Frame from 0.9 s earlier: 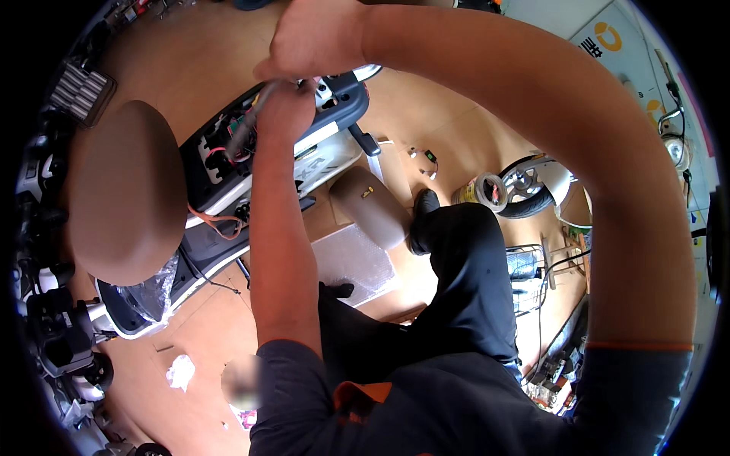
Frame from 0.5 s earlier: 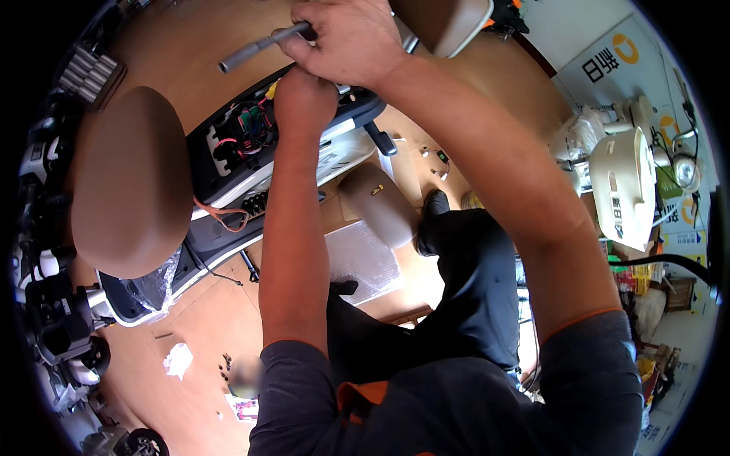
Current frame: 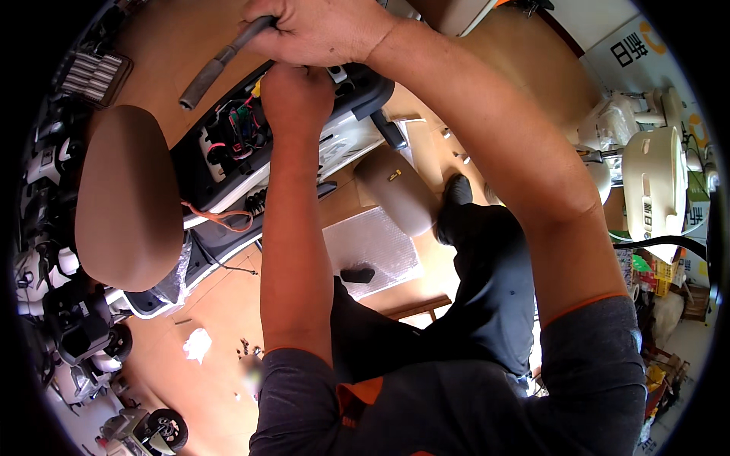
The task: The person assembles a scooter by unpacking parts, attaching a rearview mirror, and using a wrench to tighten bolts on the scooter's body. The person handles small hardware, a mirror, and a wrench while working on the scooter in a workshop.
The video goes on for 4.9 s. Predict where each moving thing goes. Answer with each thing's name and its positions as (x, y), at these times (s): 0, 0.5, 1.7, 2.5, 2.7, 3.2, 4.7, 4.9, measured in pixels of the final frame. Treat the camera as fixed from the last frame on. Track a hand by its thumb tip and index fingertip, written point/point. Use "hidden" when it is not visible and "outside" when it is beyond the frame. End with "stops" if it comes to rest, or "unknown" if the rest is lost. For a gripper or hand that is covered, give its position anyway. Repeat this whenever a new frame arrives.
metal T-handle socket wrench: (265, 23) (217, 32) (316, 3) (316, 28) (308, 27) (291, 26) (291, 54) (339, 25)
left hand: (319, 56)/(314, 59) (320, 57)/(304, 43) (332, 45)/(324, 36) (330, 50)/(321, 44) (329, 46)/(320, 40) (321, 50)/(308, 50) (339, 62)/(332, 47) (343, 49)/(341, 39)
right hand: (257, 37)/(267, 27) (230, 38)/(246, 21) outside (255, 8)/outside outside (225, 16)/(244, 30) (293, 45)/(288, 21) (298, 34)/(289, 12)

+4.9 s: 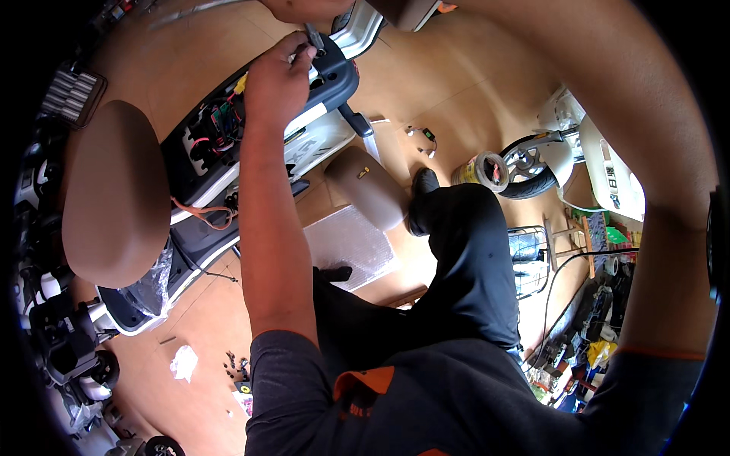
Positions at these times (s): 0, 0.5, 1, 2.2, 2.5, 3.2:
metal T-handle socket wrench: (311, 28) (316, 20) (269, 37) (307, 69) (364, 229) (367, 264)
left hand: (314, 50)/(311, 42) (314, 44)/(312, 35) (318, 46)/(313, 39) (300, 62)/(296, 52) (257, 127)/(249, 123) (256, 162)/(250, 159)
right hand: (277, 37)/(269, 19) (275, 31)/(261, 15) (277, 29)/(253, 14) (318, 101)/(310, 90) (364, 233)/(360, 232) (366, 260)/(366, 260)

